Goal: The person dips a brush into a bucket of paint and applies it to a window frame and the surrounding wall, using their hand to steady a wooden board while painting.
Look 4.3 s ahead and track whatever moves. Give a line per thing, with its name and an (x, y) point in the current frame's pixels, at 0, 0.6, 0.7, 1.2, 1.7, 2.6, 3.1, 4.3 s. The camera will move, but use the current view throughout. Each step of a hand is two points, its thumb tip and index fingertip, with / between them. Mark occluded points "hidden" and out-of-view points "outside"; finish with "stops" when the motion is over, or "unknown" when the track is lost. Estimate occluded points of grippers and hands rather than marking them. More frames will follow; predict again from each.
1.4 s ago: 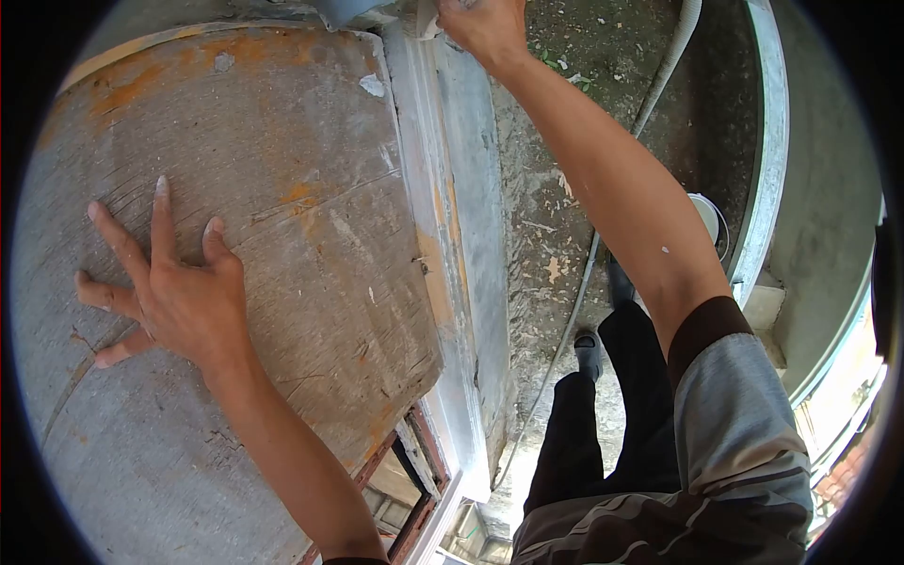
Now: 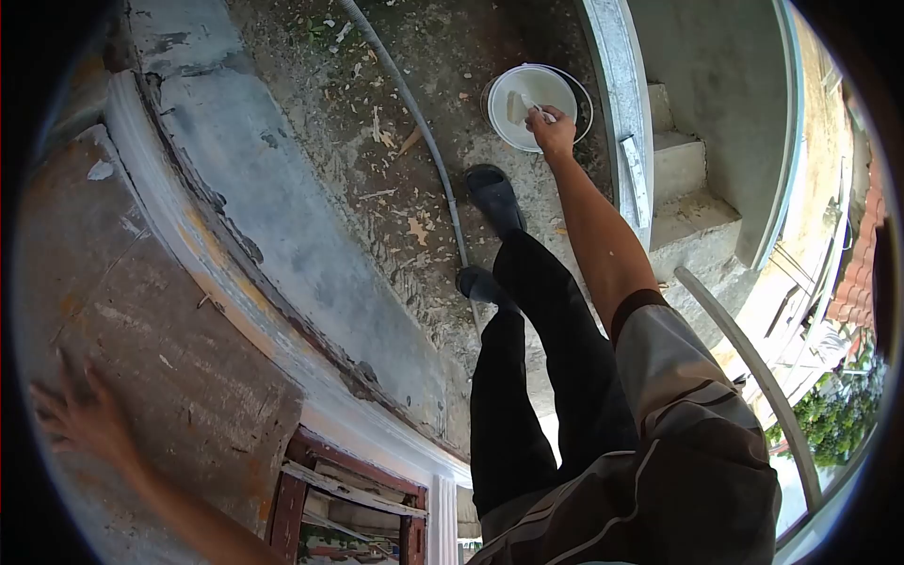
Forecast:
white paintbrush: (531, 110) (526, 114) (520, 113) (535, 118) (280, 93) (113, 67) (106, 74) (98, 125)
left hand: (76, 359)/(51, 344) (83, 357)/(52, 344) (84, 359)/(54, 344) (66, 368)/(38, 362) unknown
right hand: (530, 108)/(532, 111) (531, 107)/(531, 111) (520, 111)/(526, 113) (552, 118)/(550, 120) (314, 75)/(319, 77) (110, 47)/(132, 28) (110, 80)/(110, 69) (114, 133)/(101, 125)

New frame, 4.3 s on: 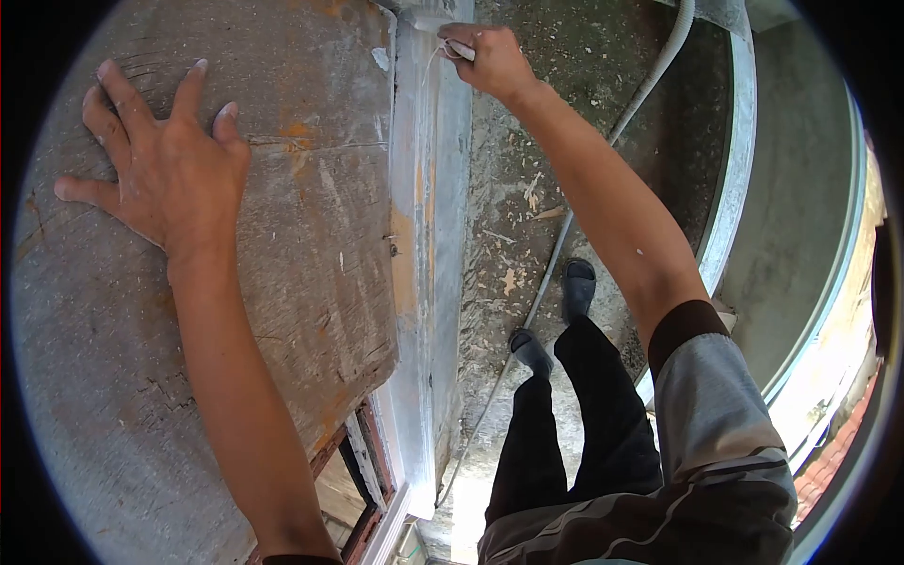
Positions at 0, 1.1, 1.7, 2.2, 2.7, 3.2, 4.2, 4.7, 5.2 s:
white paintbrush: (438, 31) (417, 258) (419, 379) (443, 202) (459, 244) (440, 363) (422, 187) (423, 354) (424, 194)
left hand: (205, 116)/(193, 75) (232, 195)/(230, 143) (299, 314)/(294, 285) (337, 325)/(334, 295) (337, 327)/(339, 290) (339, 326)/(338, 292) (338, 325)/(336, 297) unknown
right hand: (446, 55)/(441, 35) (448, 295)/(417, 273) (436, 410)/(422, 397) (445, 237)/(448, 216) (472, 249)/(465, 238) (448, 393)/(437, 380) (437, 183)/(440, 186) (427, 348)/(427, 344) (435, 191)/(439, 190)

